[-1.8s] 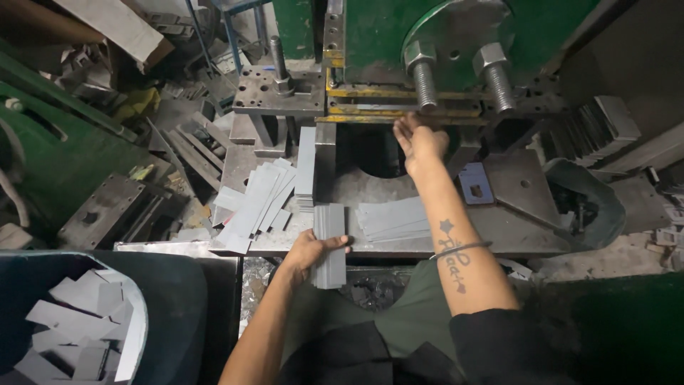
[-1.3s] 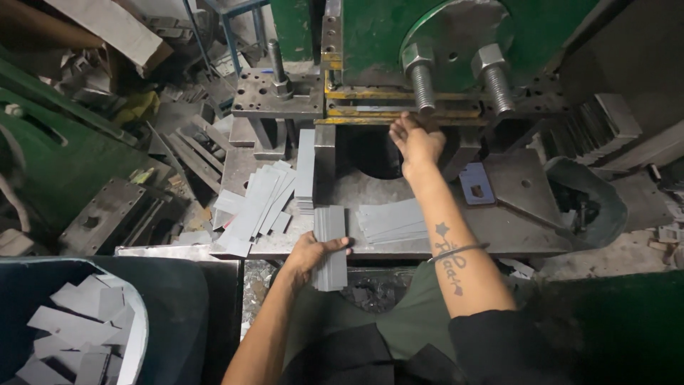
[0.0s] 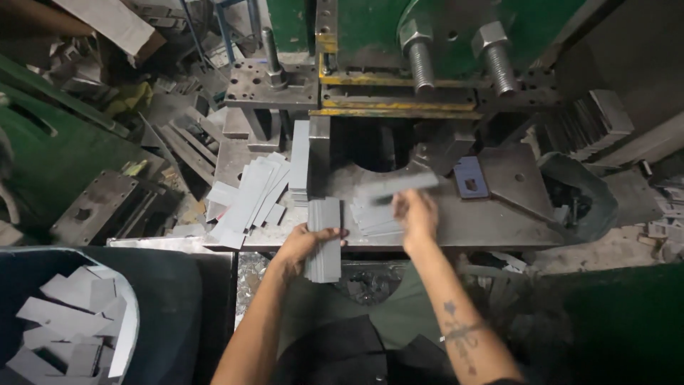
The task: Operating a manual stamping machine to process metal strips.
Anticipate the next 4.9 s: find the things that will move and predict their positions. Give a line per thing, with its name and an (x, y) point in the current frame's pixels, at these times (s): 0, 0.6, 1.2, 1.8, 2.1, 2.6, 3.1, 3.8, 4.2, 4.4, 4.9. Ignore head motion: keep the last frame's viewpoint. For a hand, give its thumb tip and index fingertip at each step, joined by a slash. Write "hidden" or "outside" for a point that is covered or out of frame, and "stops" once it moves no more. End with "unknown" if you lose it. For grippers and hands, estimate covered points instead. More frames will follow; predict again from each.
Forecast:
grey metal strip: hidden (343, 232) (389, 100) (390, 99) (390, 102) (395, 104) (395, 203) hidden hidden hidden hidden
grey metal strip: hidden hidden hidden hidden hidden hidden hidden (375, 198) (387, 101) stops
right hand: (404, 192)/(403, 194) (348, 224)/(350, 222) (413, 107)/(416, 105) (408, 108)/(415, 107) (414, 114)/(423, 113) (414, 111)/(413, 110) (395, 214)/(396, 220) (384, 196)/(386, 194) (406, 109)/(411, 109) (401, 108)/(404, 105) (411, 102)/(416, 106)

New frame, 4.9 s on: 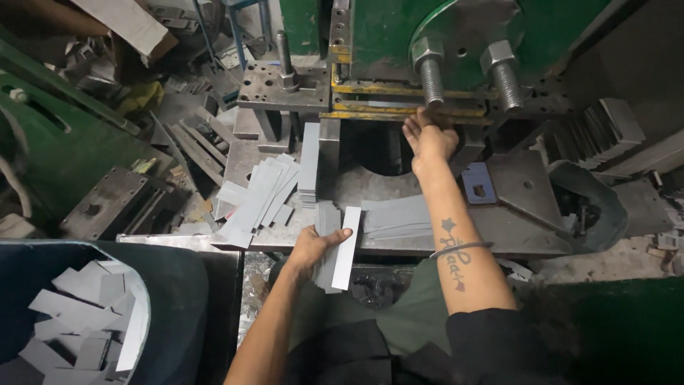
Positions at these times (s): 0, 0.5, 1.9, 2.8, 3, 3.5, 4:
grey metal strip: (401, 105) (400, 107) (406, 207) hidden hidden hidden hidden
grey metal strip: (346, 248) (346, 247) (358, 227) (399, 105) (400, 106) (404, 136) (408, 169)
right hand: (421, 109)/(426, 113) (423, 115)/(433, 116) (364, 217)/(365, 220) (416, 109)/(420, 117) (415, 109)/(417, 118) (423, 122)/(432, 118) (417, 175)/(417, 177)

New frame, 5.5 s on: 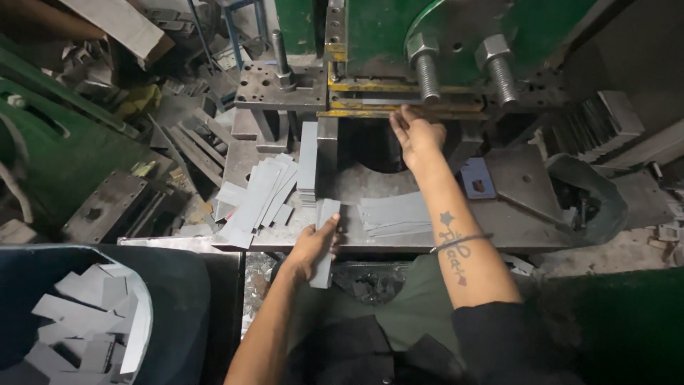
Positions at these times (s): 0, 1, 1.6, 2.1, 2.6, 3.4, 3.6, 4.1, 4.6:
bunch of grey metal strips: (324, 243) (322, 244) (322, 243) (348, 239) (340, 244) stops
grey metal strip: (398, 102) hidden (400, 204) hidden hidden hidden hidden hidden hidden
grey metal strip: hidden hidden hidden (364, 230) (366, 223) (355, 221) (373, 199) (355, 226) (390, 188)
left hand: (340, 214)/(338, 231) (337, 214)/(335, 232) (341, 220)/(338, 231) (372, 235)/(361, 228) (364, 235)/(349, 233) (332, 212)/(340, 226) (353, 227)/(350, 227) (339, 210)/(347, 221) (350, 221)/(344, 226)
right hand: (403, 108)/(409, 110) (423, 105)/(419, 108) (409, 220)/(412, 223) (367, 218)/(370, 219) (376, 211)/(381, 208) (360, 213)/(367, 211) (379, 192)/(380, 193) (362, 216)/(361, 214) (398, 189)/(399, 183)

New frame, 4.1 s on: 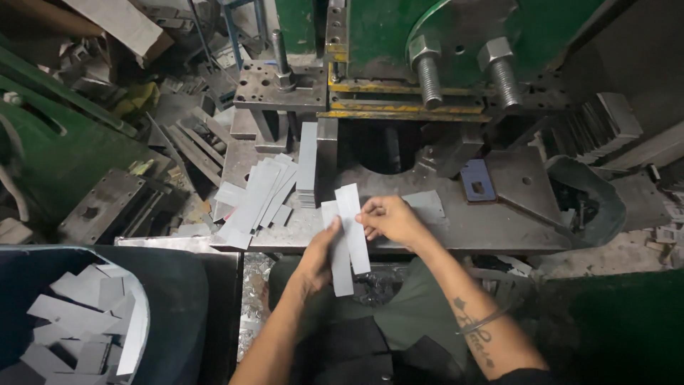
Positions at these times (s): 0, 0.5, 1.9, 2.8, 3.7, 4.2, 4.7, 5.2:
bunch of grey metal strips: (338, 248) (336, 247) (331, 252) (332, 252) (341, 275) (343, 326) (346, 215) (343, 212)
grey metal strip: (354, 228) (389, 191) (396, 104) (402, 114) hidden hidden hidden hidden
grey metal strip: hidden (349, 224) (349, 232) (350, 232) (395, 191) (391, 106) (397, 107) (402, 106)
left hand: (338, 212)/(346, 224) (349, 223)/(343, 228) (350, 230)/(341, 234) (352, 230)/(341, 236) (339, 236)/(346, 244) (350, 317)/(356, 321) (356, 206)/(360, 204) (347, 207)/(352, 201)
right hand: (361, 218)/(360, 216) (396, 192)/(398, 186) (409, 111)/(416, 111) (418, 123)/(422, 122) (402, 184)/(408, 186) (405, 113)/(406, 111) (411, 114)/(424, 113) (417, 112)/(427, 113)

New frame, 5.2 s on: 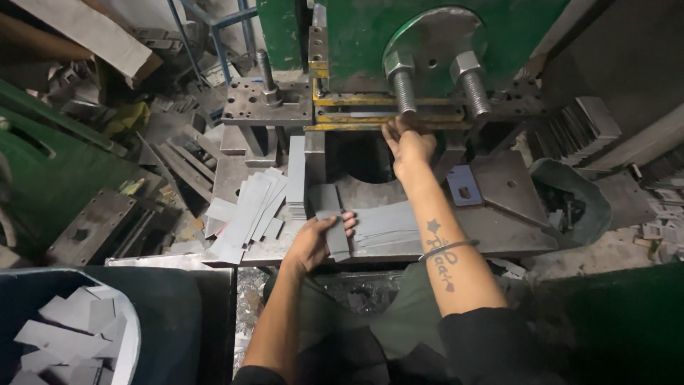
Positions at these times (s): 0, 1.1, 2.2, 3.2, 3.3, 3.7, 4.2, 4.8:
grey metal strip: hidden hidden (378, 176) (385, 118) (384, 119) (383, 121) (382, 122) (392, 212)
left hand: (335, 216)/(340, 209) (344, 217)/(340, 217) (349, 222)/(341, 220) (356, 224)/(345, 222) (355, 223)/(345, 223) (346, 215)/(344, 220) (340, 220)/(339, 220) (346, 227)/(337, 224)
right hand: (399, 120)/(409, 121) (401, 124)/(409, 120) (379, 180)/(387, 178) (396, 120)/(399, 125) (395, 121)/(399, 126) (397, 124)/(400, 127) (400, 129)/(394, 126) (381, 215)/(384, 220)

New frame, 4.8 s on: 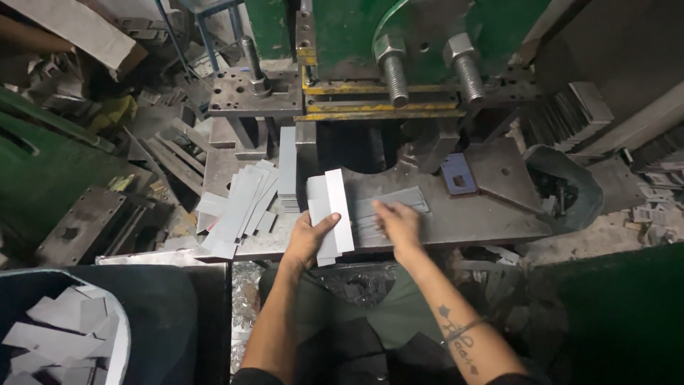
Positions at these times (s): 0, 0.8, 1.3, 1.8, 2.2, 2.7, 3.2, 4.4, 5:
fanned pile of grey metal strips: (386, 214) (386, 214) (386, 214) (386, 214) (386, 214) (386, 214) (385, 219) (384, 233) (384, 221)
grey metal strip: (340, 211) (375, 106) (376, 105) (376, 108) (376, 110) (385, 203) hidden hidden hidden
left hand: (340, 217)/(330, 214) (334, 214)/(332, 212) (334, 213)/(334, 211) (329, 208)/(334, 210) (332, 212)/(334, 210) (328, 211)/(332, 210) stops
right hand: (374, 204)/(378, 209) (382, 109)/(387, 110) (389, 107)/(393, 111) (395, 118)/(404, 116) (395, 110)/(396, 112) (388, 215)/(391, 217) (375, 264)/(367, 202) (395, 247)/(382, 229) (382, 229)/(382, 205)

